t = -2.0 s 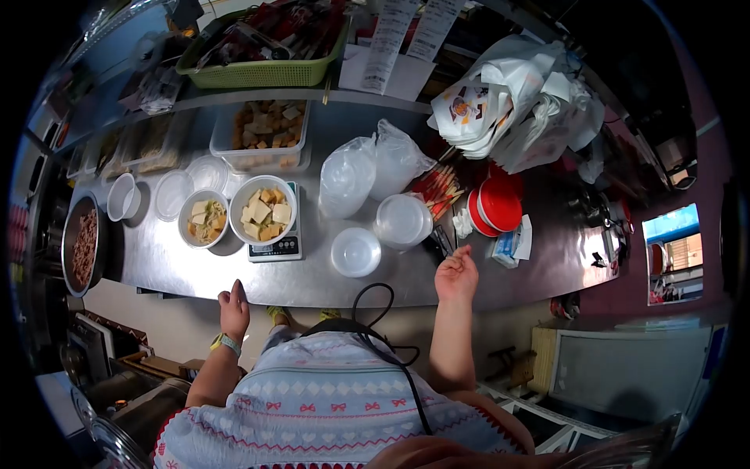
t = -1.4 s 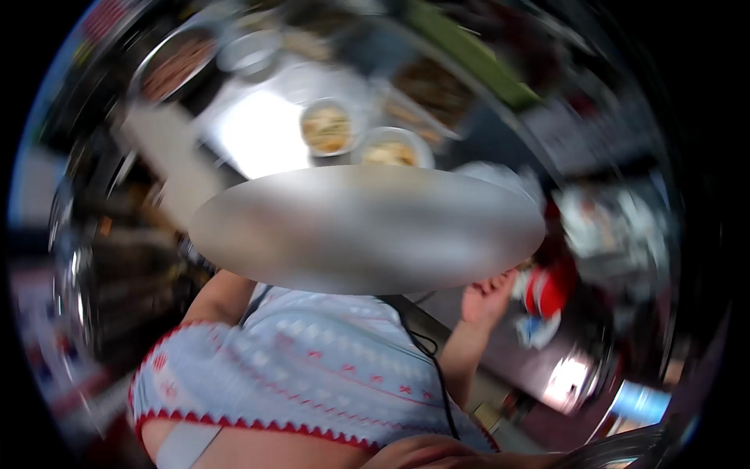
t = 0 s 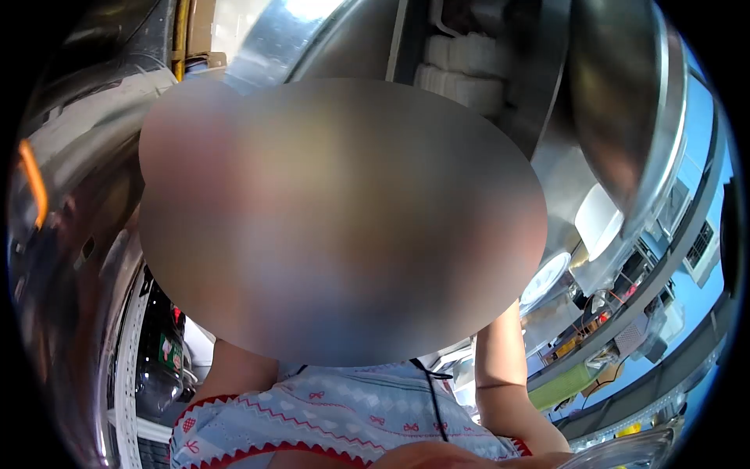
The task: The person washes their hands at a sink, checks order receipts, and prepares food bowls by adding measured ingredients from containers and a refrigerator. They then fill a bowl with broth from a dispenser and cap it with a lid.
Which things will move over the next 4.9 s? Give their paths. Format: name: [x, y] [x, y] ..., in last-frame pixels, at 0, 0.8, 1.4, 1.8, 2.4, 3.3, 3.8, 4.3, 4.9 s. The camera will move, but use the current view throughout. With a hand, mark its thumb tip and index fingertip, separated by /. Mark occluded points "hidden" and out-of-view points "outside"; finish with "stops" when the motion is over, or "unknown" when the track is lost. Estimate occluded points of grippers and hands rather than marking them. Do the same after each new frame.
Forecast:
clear plastic tub of meatballs: hidden [511, 9] [511, 9] [511, 9] [500, 8] outside [398, 0] outside [389, 71]
frosted rectangular tub lid: hidden hidden outside outside outside outside outside outside [384, 72]
lidded plastic tub of pale pink food: hidden hidden hidden hidden hidden outside [488, 6] outside hidden
stainless steel fridge door: [281, 41] outside outside outside outside outside outside outside outside
left hand: [219, 126]/[179, 107] [158, 90]/[149, 104] outside outside outside outside outside outside [279, 112]/[296, 83]
right hand: [504, 232]/[501, 214] [431, 27]/[421, 35] [493, 34]/[483, 31] [536, 41]/[535, 36] [542, 30]/[535, 25] [424, 25]/[424, 16] [496, 20]/[480, 16] [515, 14]/outside [642, 336]/[590, 260]

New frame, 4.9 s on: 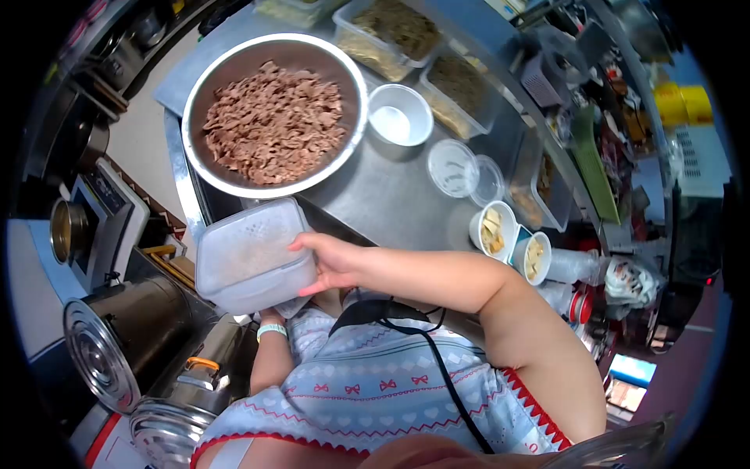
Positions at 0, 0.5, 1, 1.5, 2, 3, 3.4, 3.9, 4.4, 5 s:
clear plastic tub of meatballs: [280, 233] [326, 290] [403, 235] [467, 179] [471, 179] [463, 180] [465, 178] [461, 176] [469, 167] [469, 167]
frosted rectangular tub lid: [275, 239] [317, 291] [411, 233] [503, 189] [507, 189] [491, 182] [489, 177] [491, 168] [569, 239] [548, 356]
lidded plastic tub of pale pink food: [254, 256] [435, 204] [465, 211] stops
small handful of meatballs: hidden hidden hidden hidden hidden hidden hidden hidden [462, 183] [527, 249]
left hand: [266, 286]/[264, 273] [315, 328]/[318, 301] [391, 262]/[389, 243] [457, 169]/[455, 152] [470, 177]/[455, 146] [440, 202]/[437, 198] [441, 196]/[444, 193] [445, 196]/[438, 197] [461, 193]/[473, 173] [524, 253]/[529, 248]
right hand: [292, 245]/[285, 249] [469, 222]/[462, 196] [474, 219]/[465, 223] [502, 195]/[496, 192] [497, 201]/[503, 192] [447, 120]/[449, 111] [449, 110]/[450, 107] [451, 103]/[453, 101] [620, 225]/[619, 222] [581, 351]/[579, 356]

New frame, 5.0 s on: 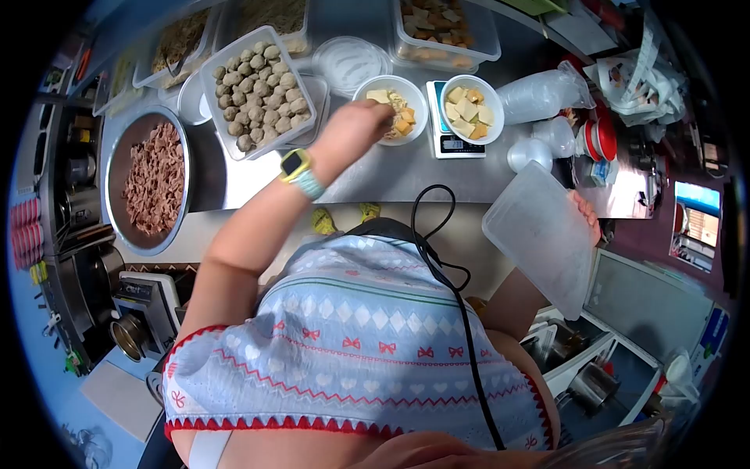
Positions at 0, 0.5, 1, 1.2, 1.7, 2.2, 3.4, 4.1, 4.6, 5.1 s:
frosted rectangular tub lid: [540, 237] [525, 171] [240, 85] [256, 90] stops
left hand: [384, 129]/[389, 118] [264, 131]/[264, 116] [228, 119]/[208, 109] [228, 124]/[210, 106] [221, 128]/[209, 112] [219, 153]/[206, 128] [346, 252]/[354, 266] [136, 259]/[127, 269] [138, 248]/[133, 251] [139, 248]/[132, 249]
right hand: [593, 216]/[590, 225] [513, 123]/[512, 126] [299, 66]/[299, 66] [306, 106]/[312, 92] [306, 103]/[313, 77] [423, 158]/[416, 152] [488, 163]/[484, 172] [145, 161]/[139, 147] [156, 197]/[143, 163] [163, 185]/[152, 172]

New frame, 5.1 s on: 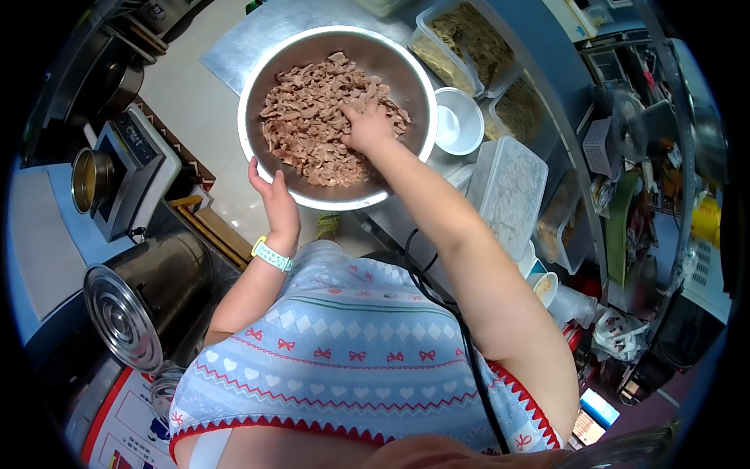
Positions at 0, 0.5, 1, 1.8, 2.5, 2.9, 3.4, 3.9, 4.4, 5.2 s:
handful of sliced meat: [366, 108] [349, 117] [378, 98] [560, 304] [550, 302] [550, 302] [550, 299] [542, 292] stops
left hand: [279, 173]/[257, 157] [279, 173]/[257, 156] [287, 180]/[266, 162] [462, 301]/[457, 288] [494, 334]/[493, 325] [504, 330]/[510, 325] [541, 324]/[551, 323] [547, 306]/[558, 298] [543, 312]/[556, 306] [519, 324]/[524, 321]
right hand: [348, 136]/[347, 109] [358, 123]/[357, 108] [377, 107]/[379, 85] [564, 302]/[569, 294] [561, 320]/[563, 309] [563, 327]/[563, 322] [552, 309]/[556, 303] [555, 302]/[558, 296] [557, 312]/[560, 306] [589, 340]/[589, 334]

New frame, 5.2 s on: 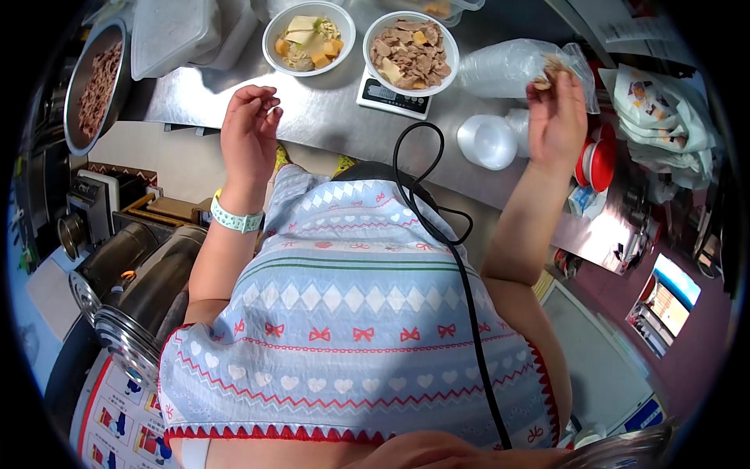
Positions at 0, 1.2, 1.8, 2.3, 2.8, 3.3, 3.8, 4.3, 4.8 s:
large white takeaway bowl of food: [410, 54] [410, 54] [410, 54] [410, 54] [410, 54] [410, 54] [313, 195] [268, 287] [249, 277]
left hand: [253, 102]/[261, 92] [75, 163]/[89, 137] [219, 100]/[227, 95] [335, 126]/[337, 119] [390, 91]/[391, 89] [400, 87]/[398, 84] [311, 242]/[306, 240] [282, 297]/[282, 300] [261, 285]/[260, 284]
right hand: [566, 79]/[559, 67] [439, 58]/[435, 48] [470, 111]/[472, 104] [584, 159]/[579, 158] [571, 178]/[579, 170] [545, 252]/[542, 250] [566, 192]/[562, 182] [243, 283]/[258, 285] [222, 301]/[229, 304]

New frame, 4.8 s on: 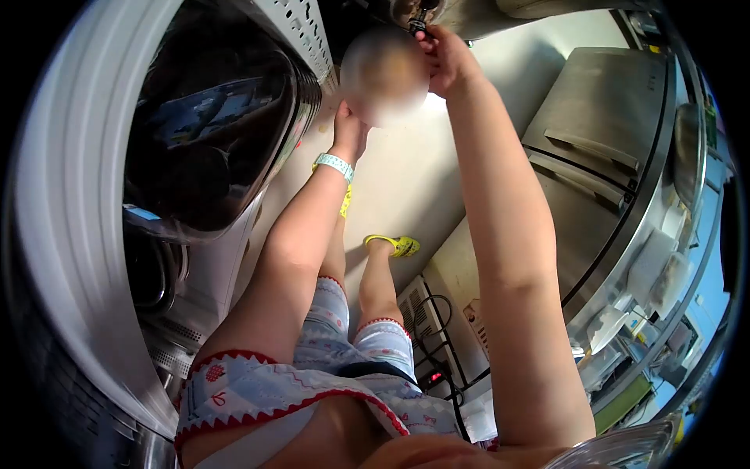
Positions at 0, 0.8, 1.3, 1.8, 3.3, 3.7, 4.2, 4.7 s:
dispenser tap lever: [420, 27] [419, 59] stops
right hand: [427, 24]/[419, 38] [440, 78]/[429, 87] [401, 112]/[399, 113] [395, 114]/[393, 115] [410, 103]/[407, 104] [393, 107]/[392, 109] [419, 103]/[416, 105] [419, 104]/[415, 106]

